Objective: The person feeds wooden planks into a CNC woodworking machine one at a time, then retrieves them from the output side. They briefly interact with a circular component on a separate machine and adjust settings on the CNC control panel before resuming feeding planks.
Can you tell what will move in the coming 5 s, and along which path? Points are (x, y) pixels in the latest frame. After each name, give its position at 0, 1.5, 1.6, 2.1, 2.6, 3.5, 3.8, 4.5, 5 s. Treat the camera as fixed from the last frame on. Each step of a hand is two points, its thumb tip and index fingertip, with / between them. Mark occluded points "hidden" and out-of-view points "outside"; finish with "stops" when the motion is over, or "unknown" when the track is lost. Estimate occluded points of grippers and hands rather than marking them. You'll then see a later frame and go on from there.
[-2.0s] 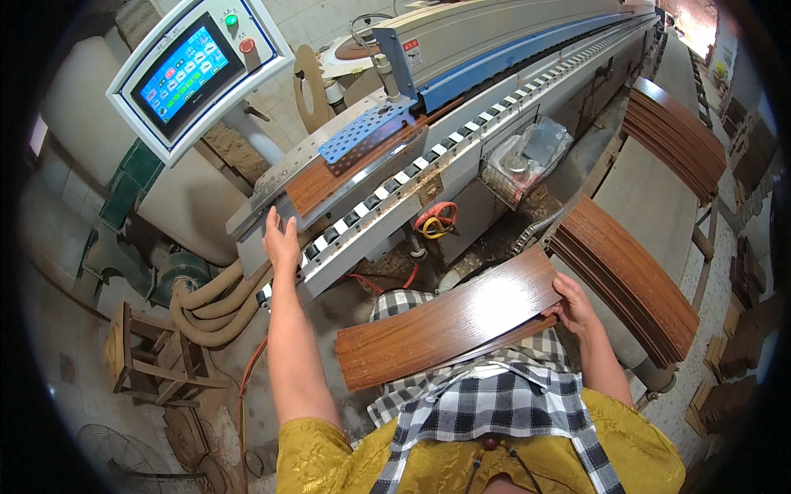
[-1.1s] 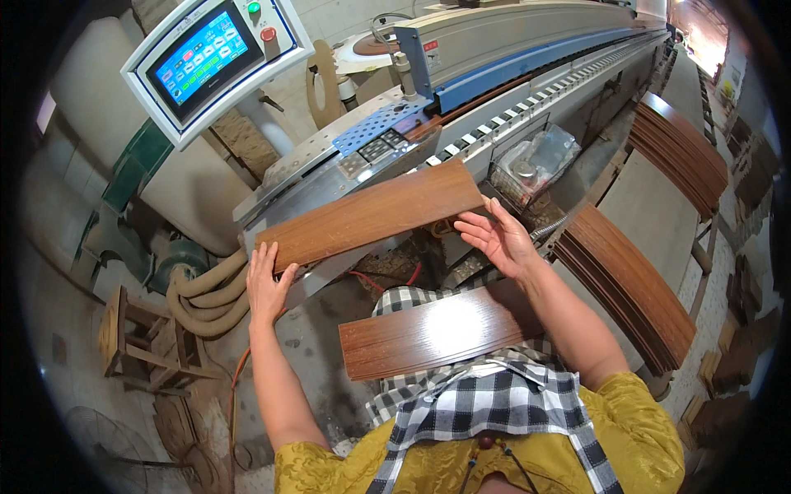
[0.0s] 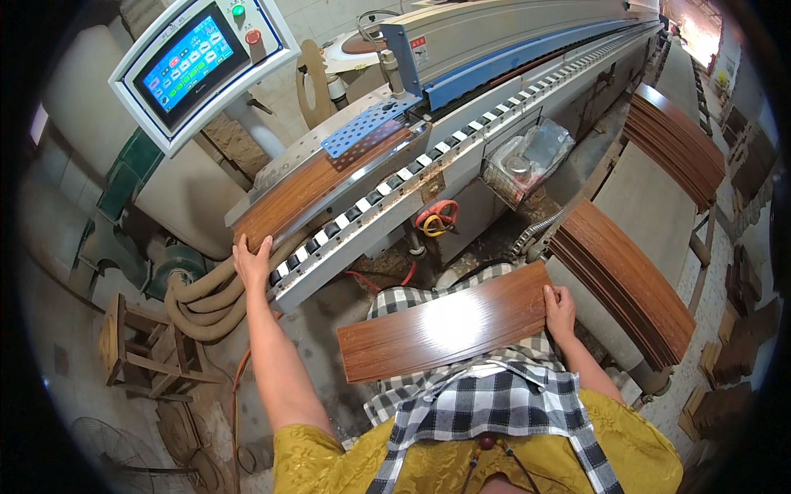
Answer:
brown wooden plank: (316, 177) (317, 178) (317, 178) (317, 177) (344, 160) (428, 121) hidden hidden hidden
brown wooden plank: (445, 325) (449, 319) (449, 319) (448, 320) (449, 319) (395, 225) (354, 208) (312, 180) (312, 181)
left hand: (269, 239)/(242, 235) (264, 240)/(244, 237) (262, 242)/(241, 239) (260, 242)/(238, 235) (298, 212)/(277, 201) (312, 276)/(295, 246) (280, 265)/(263, 247) (271, 237)/(244, 236) (268, 239)/(244, 237)
right hand: (546, 289)/(551, 290) (548, 280)/(543, 285) (547, 280)/(543, 285) (547, 281)/(541, 284) (550, 281)/(542, 279) (520, 214)/(503, 211) (498, 210)/(477, 206) (544, 291)/(545, 294) (549, 278)/(551, 292)

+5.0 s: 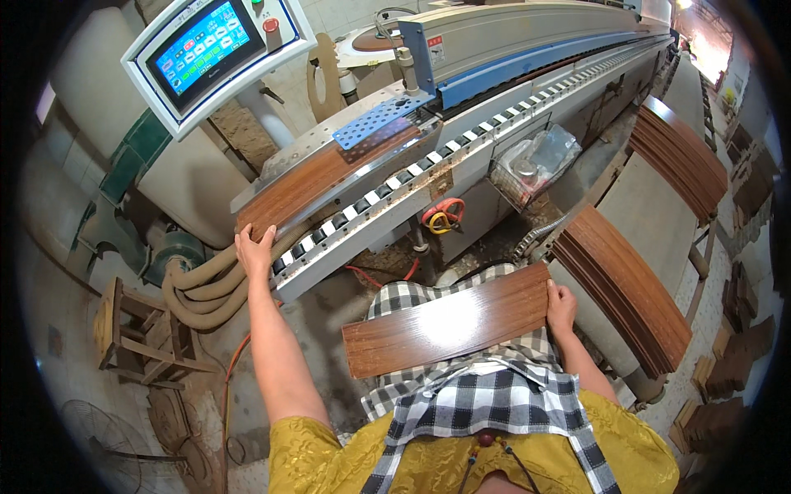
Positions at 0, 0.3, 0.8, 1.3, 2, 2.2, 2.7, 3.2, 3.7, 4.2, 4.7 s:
brown wooden plank: (320, 173) (321, 173) (322, 173) (322, 173) (332, 167) (343, 163) (378, 142) (378, 142) hidden hidden hidden
brown wooden plank: (447, 324) (454, 319) (452, 321) (451, 321) (451, 321) (451, 320) (454, 307) (406, 227) (344, 192) (324, 173) (323, 172)
left hand: (272, 228)/(248, 225) (272, 228)/(248, 226) (267, 230)/(246, 227) (261, 234)/(240, 230) (277, 225)/(251, 219) (294, 211)/(269, 204) (276, 209)/(265, 200) (320, 272)/(302, 237) (278, 247)/(255, 234) (282, 220)/(255, 217) (272, 228)/(249, 223)
right hand: (551, 281)/(552, 295) (558, 276)/(559, 286) (551, 282)/(544, 288) (550, 285)/(543, 289) (550, 286)/(544, 289) (552, 285)/(544, 283) (569, 286)/(556, 275) (529, 223)/(514, 213) (534, 243)/(526, 237) (549, 294)/(545, 302) (544, 285)/(539, 293)

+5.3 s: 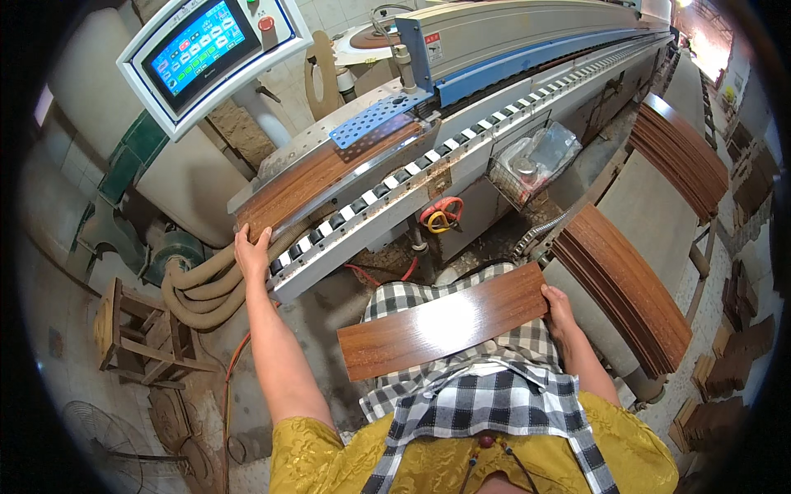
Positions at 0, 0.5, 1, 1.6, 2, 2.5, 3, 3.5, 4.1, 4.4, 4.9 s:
brown wooden plank: (319, 173) (318, 173) (319, 172) (322, 168) (349, 153) (394, 131) hidden hidden hidden hidden hidden
brown wooden plank: (445, 324) (444, 323) (446, 323) (448, 322) (450, 323) (456, 275) (369, 214) (321, 179) (316, 173) stops
left hand: (267, 229)/(244, 225) (265, 230)/(245, 226) (264, 231)/(243, 226) (265, 230)/(242, 220) (301, 203)/(275, 193) (271, 218)/(262, 203) (290, 263)/(276, 239) (274, 233)/(253, 223) (271, 226)/(252, 220) (270, 228)/(247, 224) (265, 232)/(239, 233)
right hand: (543, 285)/(538, 293) (543, 285)/(538, 293) (543, 285)/(538, 293) (544, 285)/(537, 292) (548, 291)/(538, 288) (579, 275)/(565, 264) (489, 191)/(472, 194) (516, 319)/(514, 288) (529, 269)/(540, 240) (493, 329)/(495, 298) (494, 326)/(496, 297)

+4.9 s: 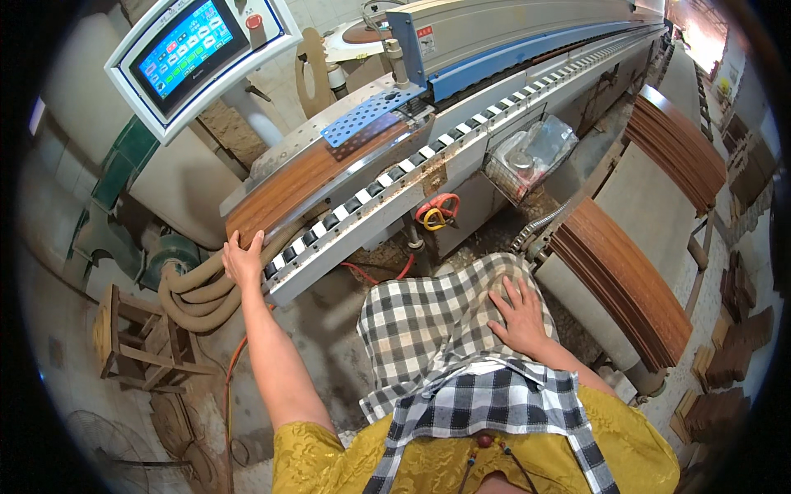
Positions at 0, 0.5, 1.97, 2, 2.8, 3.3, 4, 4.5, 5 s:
brown wooden plank: (309, 172) (312, 172) (319, 165) (321, 163) (386, 126) hidden hidden hidden hidden
stack of brown wooden planks: (624, 275) (624, 275) (624, 275) (624, 275) (624, 275) (618, 280) (533, 290) (441, 301) (435, 298)
left hand: (259, 233)/(233, 234) (262, 232)/(237, 231) (273, 220)/(247, 217) (277, 218)/(250, 214) (536, 214)/(529, 215) (569, 214)/(560, 226) (414, 285)/(418, 279) (324, 340)/(335, 335) (328, 336)/(315, 323)
right hand: (493, 323)/(495, 294) (399, 292)/(403, 283) (501, 332)/(497, 316) (503, 332)/(499, 315) (696, 334)/(700, 331) (684, 339)/(672, 337) (644, 289)/(632, 284) (560, 244)/(545, 242) (565, 265)/(563, 253)

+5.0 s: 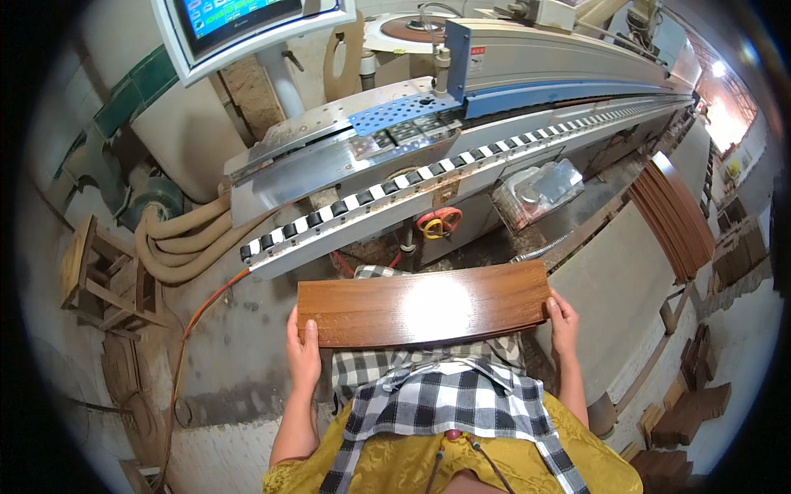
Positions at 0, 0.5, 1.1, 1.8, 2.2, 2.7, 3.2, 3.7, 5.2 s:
brown wooden plank: hidden (378, 210) (325, 156) (325, 155) (329, 150) (373, 139) (428, 131) (428, 131) hidden
brown wooden plank: hidden (414, 309) (414, 309) (432, 304) (431, 305) (434, 303) (433, 261) (363, 200) (325, 154)
left hand: (310, 322)/(297, 306) (277, 263)/(260, 228) (262, 203)/(243, 187) (257, 204)/(237, 196) (258, 202)/(236, 193) (302, 182)/(285, 166) (281, 214)/(271, 193) (274, 238)/(258, 212) (267, 200)/(239, 191)
right hand: (548, 301)/(548, 289) (512, 205)/(504, 191) (533, 256)/(531, 243) (552, 285)/(548, 291) (548, 290)/(541, 290) (553, 292)/(542, 286) (568, 283)/(557, 273) (489, 215)/(471, 209) (540, 283)/(532, 286)

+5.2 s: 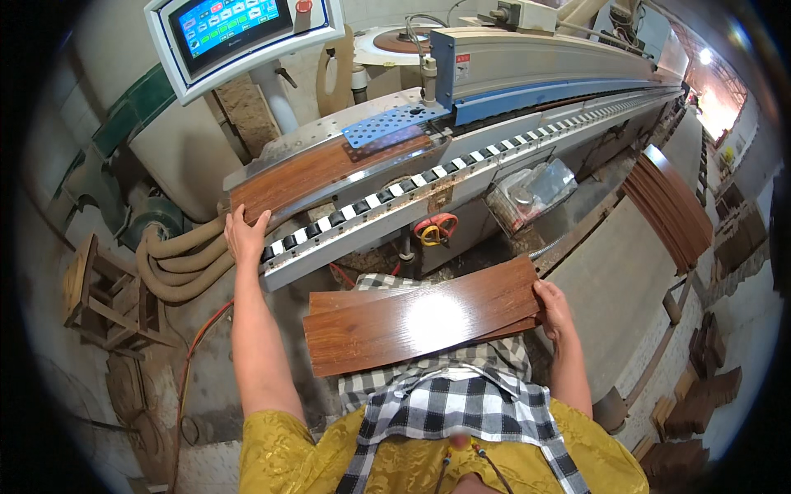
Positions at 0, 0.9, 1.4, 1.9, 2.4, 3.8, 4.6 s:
brown wooden plank: (321, 167) (324, 164) (323, 165) (343, 156) (387, 145) hidden hidden
brown wooden plank: (426, 320) (426, 321) (425, 320) (425, 320) (433, 315) (324, 165) (310, 162)
left hand: (267, 214)/(240, 205) (262, 214)/(239, 208) (256, 217)/(234, 207) (282, 204)/(257, 194) (285, 193)/(272, 179) (279, 204)/(252, 197) (258, 210)/(238, 203)
right hand: (539, 281)/(532, 285) (537, 285)/(531, 288) (536, 286)/(530, 287) (536, 288)/(529, 286) (549, 286)/(538, 277) (557, 299)/(550, 323) (728, 381)/(655, 416)

